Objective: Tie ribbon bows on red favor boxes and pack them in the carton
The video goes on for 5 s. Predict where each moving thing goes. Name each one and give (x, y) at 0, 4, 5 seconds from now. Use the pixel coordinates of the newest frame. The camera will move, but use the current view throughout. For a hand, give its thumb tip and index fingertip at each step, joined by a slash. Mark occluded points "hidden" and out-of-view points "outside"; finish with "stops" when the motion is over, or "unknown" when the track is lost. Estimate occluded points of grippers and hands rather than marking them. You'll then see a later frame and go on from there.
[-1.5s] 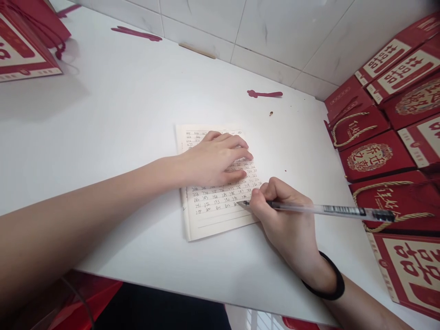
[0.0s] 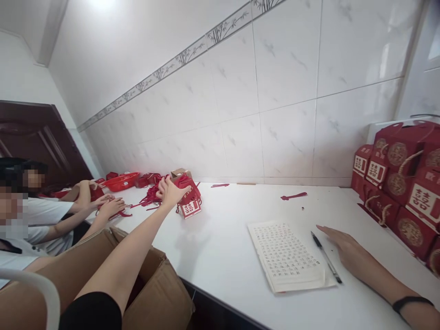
clear pen with black grip: (327, 258) (343, 270) (352, 267)
left hand: (189, 186)/(170, 175) (235, 214)/(233, 209) (308, 260)/(304, 240)
right hand: (338, 246)/(317, 229) (308, 251)/(313, 253) (309, 259)/(327, 269)

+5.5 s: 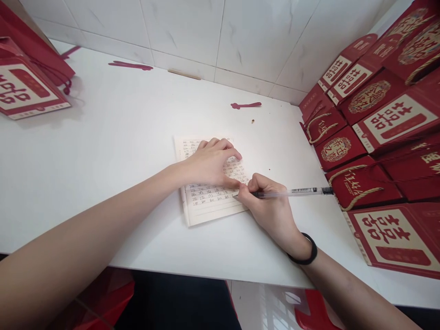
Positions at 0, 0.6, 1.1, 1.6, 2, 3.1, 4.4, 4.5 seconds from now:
clear pen with black grip: (285, 192) (288, 195) (314, 185) (300, 171) (296, 170) hidden hidden hidden
red favor box with ribbon bow: (29, 84) (29, 84) (29, 84) (29, 84) (23, 97) hidden hidden hidden
left hand: (241, 186)/(240, 161) (241, 186)/(240, 162) (241, 189)/(239, 162) (150, 88)/(144, 68) outside unknown
right hand: (244, 187)/(262, 198) (246, 187)/(263, 198) (267, 171)/(283, 189) (268, 159)/(274, 176) (265, 163)/(270, 177) unknown

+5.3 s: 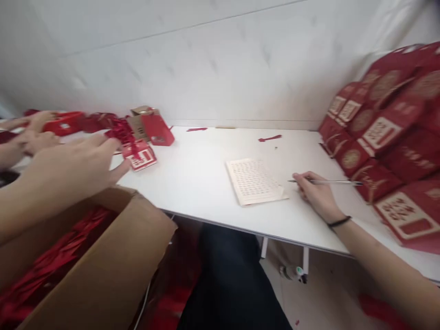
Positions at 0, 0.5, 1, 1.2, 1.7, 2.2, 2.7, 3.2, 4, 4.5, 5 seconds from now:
clear pen with black grip: (324, 182) (317, 178) (308, 180) (306, 180) (305, 180) (307, 180) (325, 170) (322, 171) (309, 175) (321, 174) (325, 174)
red favor box with ribbon bow: (140, 156) (140, 156) (140, 156) (140, 156) (140, 156) (140, 156) (140, 156) (140, 156) (163, 156) (188, 154) hidden
right hand: (294, 173)/(301, 183) (288, 172)/(296, 182) (281, 182)/(290, 189) (280, 183)/(289, 190) (280, 183)/(291, 190) (282, 184)/(293, 189) (295, 170)/(307, 179) (294, 171)/(302, 181) (293, 172)/(300, 184) (293, 176)/(300, 184) (298, 169)/(302, 180)

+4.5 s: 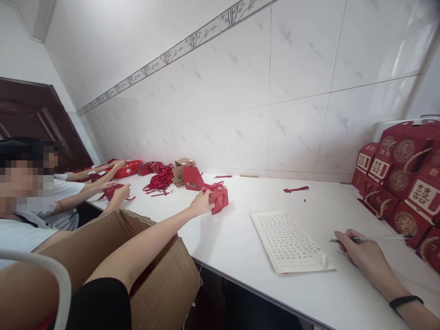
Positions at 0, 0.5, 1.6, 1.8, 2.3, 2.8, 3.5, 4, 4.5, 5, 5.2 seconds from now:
clear pen with black grip: (370, 238) (374, 239) (246, 266) (245, 271) (232, 279) (275, 263) (287, 272) (291, 280) (230, 289) (226, 294) (275, 280)
red favor box with ribbon bow: (217, 198) hidden (239, 236) (238, 238) (236, 236) (238, 248) (236, 249) (238, 252) (236, 245) (237, 248) (238, 252)
right hand: (333, 236)/(345, 249) (336, 228)/(346, 243) (239, 241)/(234, 240) (237, 245)/(233, 246) (225, 252)/(221, 258) (263, 233)/(262, 231) (257, 244)/(265, 248) (267, 249)/(275, 254) (226, 258)/(222, 269) (219, 265)/(220, 282) (249, 251)/(254, 248)

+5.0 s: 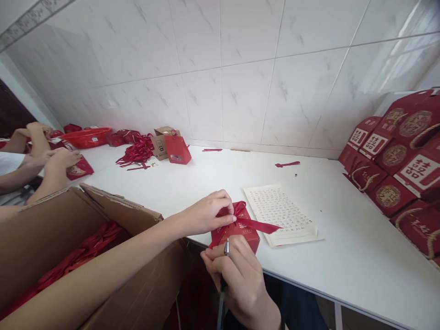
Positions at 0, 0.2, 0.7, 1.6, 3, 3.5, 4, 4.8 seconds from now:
clear pen with black grip: (223, 286) (284, 268) (319, 271) (290, 217) (283, 218) (279, 217) (285, 224) (260, 230)
left hand: (235, 218)/(231, 219) (236, 218)/(230, 219) (234, 217)/(231, 218) (233, 220)/(230, 220) (228, 220)/(230, 218) (211, 221)/(212, 216) (204, 211)/(208, 213) (213, 215)/(214, 214)
right hand: (214, 253)/(215, 272) (250, 235)/(257, 231) (267, 240)/(276, 247) (249, 203)/(257, 211) (249, 202)/(253, 207) (247, 198)/(247, 203) (257, 198)/(261, 199) (231, 221)/(233, 205)

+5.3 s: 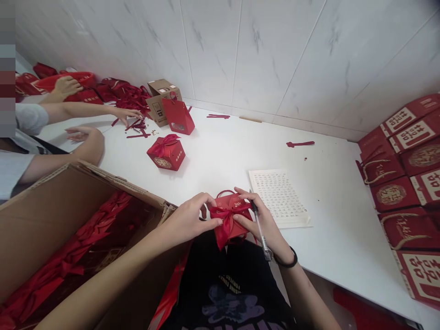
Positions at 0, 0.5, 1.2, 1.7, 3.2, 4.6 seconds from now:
clear pen with black grip: (259, 226) (273, 221) (273, 223) (275, 223) (275, 239) (279, 221)
left hand: (219, 219)/(213, 211) (216, 211)/(213, 211) (232, 213)/(232, 210) (230, 209)/(232, 209) (235, 212)/(233, 214) (233, 213)/(234, 209)
right hand: (234, 215)/(239, 200) (248, 200)/(250, 199) (250, 204)/(253, 198) (246, 209)/(250, 204) (245, 213)/(250, 210) (246, 199)/(252, 204)

